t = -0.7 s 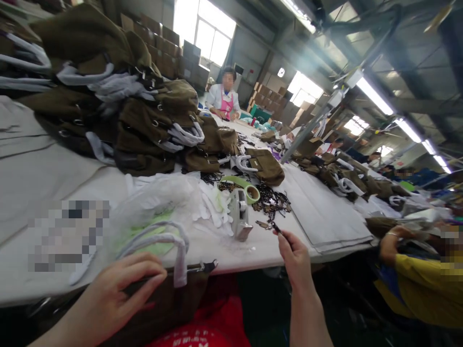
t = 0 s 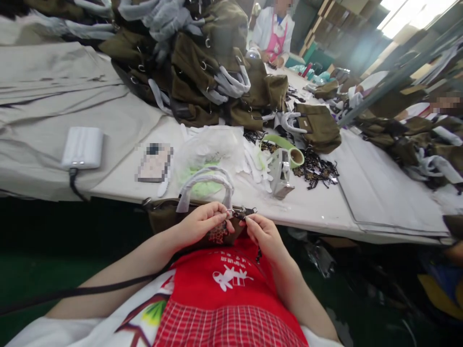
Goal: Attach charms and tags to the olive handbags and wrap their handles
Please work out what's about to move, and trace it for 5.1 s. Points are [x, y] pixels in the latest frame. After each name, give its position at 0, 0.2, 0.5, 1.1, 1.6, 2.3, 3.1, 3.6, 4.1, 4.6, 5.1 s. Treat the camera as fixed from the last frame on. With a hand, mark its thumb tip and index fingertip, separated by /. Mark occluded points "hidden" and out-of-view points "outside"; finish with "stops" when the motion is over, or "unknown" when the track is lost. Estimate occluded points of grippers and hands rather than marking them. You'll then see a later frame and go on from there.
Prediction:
olive handbag with white-wrapped handles: [177, 218] [177, 218] [177, 218] [177, 218] [177, 218] [177, 218] [197, 235] [188, 228] [182, 227] [177, 225] [177, 226]
leopard-print charm with ring and cord: [226, 227] [222, 228] [217, 231] [224, 239] [235, 234] [232, 250] [237, 243] [234, 245] [229, 248] [228, 237] [228, 234]
left hand: [230, 215]/[229, 219] [227, 214]/[230, 213] [227, 218]/[234, 209] [233, 226]/[243, 206] [230, 227]/[231, 236] [228, 223]/[226, 229] [236, 201]/[227, 206] [235, 207]/[224, 212] unknown
right hand: [248, 218]/[242, 227] [246, 220]/[240, 230] [245, 221]/[239, 233] [243, 227]/[240, 224] [247, 221]/[245, 232] [235, 228]/[232, 232] [234, 224]/[234, 230] [225, 223]/[226, 230] [227, 221]/[224, 226] [227, 218]/[226, 226] [230, 218]/[229, 222]

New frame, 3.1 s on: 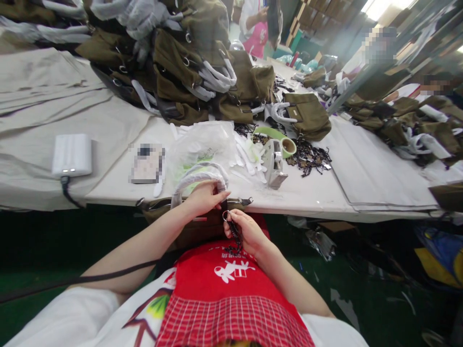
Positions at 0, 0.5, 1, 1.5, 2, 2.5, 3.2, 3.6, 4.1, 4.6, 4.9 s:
olive handbag with white-wrapped handles: [194, 227] [184, 222] [179, 221] [173, 220] [174, 220] [193, 226] [180, 215] [180, 215] [180, 215] [197, 228] [198, 226]
leopard-print charm with ring and cord: [234, 231] [231, 234] [227, 237] [225, 227] [225, 225] [219, 218] [220, 227] [224, 224] stops
right hand: [230, 214]/[230, 220] [221, 214]/[223, 222] [223, 213]/[221, 218] [222, 210]/[223, 217] [225, 209]/[225, 214] [224, 220]/[225, 214] [223, 223]/[226, 224] [227, 218]/[229, 222] [223, 224]/[225, 231] [254, 202]/[253, 208] [258, 201]/[257, 205]

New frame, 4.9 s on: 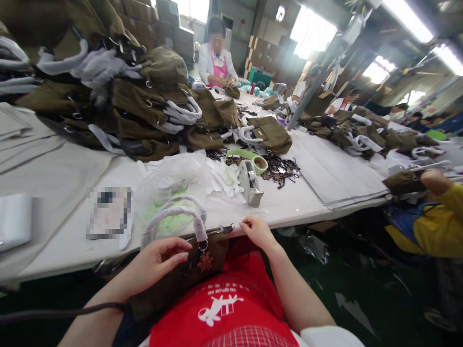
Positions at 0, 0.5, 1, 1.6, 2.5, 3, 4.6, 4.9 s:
olive handbag with white-wrapped handles: [177, 275] [179, 273] [177, 278] [177, 280] [186, 273] [186, 273] [170, 271] [152, 271]
left hand: [188, 255]/[191, 252] [208, 246]/[206, 249] [205, 245]/[205, 248] [210, 244]/[209, 247] [249, 226]/[250, 212] [246, 250]/[247, 251] [110, 275]/[123, 271] [189, 260]/[189, 258]
right hand: [241, 224]/[241, 229] [248, 211]/[244, 208] [249, 212]/[248, 210] [271, 216]/[268, 211] [300, 211]/[299, 212] [250, 228]/[250, 231] [210, 253]/[206, 256] [207, 255]/[203, 257]

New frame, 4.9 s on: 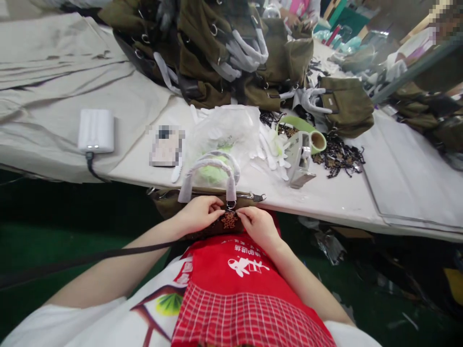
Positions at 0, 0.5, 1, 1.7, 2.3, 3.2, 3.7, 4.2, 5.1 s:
left hand: [225, 212]/[224, 209] [230, 219]/[227, 216] [232, 216]/[228, 215] [228, 210]/[228, 213] [222, 198]/[222, 202] unknown
right hand: [240, 214]/[235, 214] [244, 216]/[239, 217] [239, 216]/[234, 218] [236, 216]/[233, 220] [236, 212]/[233, 210] [211, 207]/[211, 202] unknown

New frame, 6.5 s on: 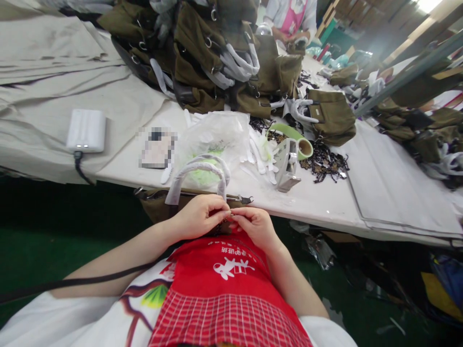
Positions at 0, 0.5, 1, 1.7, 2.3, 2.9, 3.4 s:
leopard-print charm with ring and cord: [228, 221] [226, 222] [223, 221] [220, 220] [222, 222] [219, 220] [218, 223]
left hand: [229, 214]/[227, 222] [227, 213]/[224, 219] [227, 214]/[220, 223] [213, 219]/[217, 216] [214, 213]/[215, 219] [216, 212]/[211, 216] [220, 215]/[208, 221]
right hand: [232, 217]/[226, 214] [231, 215]/[225, 214] [228, 218]/[224, 193] [226, 222]/[232, 218] [226, 218]/[230, 223] [221, 218]/[227, 220] [217, 215]/[216, 215]

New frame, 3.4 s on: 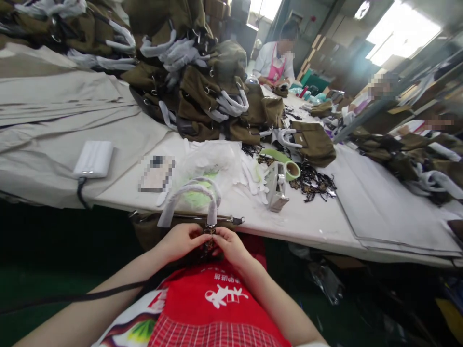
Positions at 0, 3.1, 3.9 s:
leopard-print charm with ring and cord: [210, 246] hidden [205, 226]
translucent white wrapping sheet: hidden [214, 236] [230, 250]
left hand: [212, 237]/[201, 244] [213, 222]/[216, 219] [214, 216]/[213, 219]
right hand: [209, 237]/[208, 237] [240, 253]/[234, 249] [239, 236]/[235, 235]

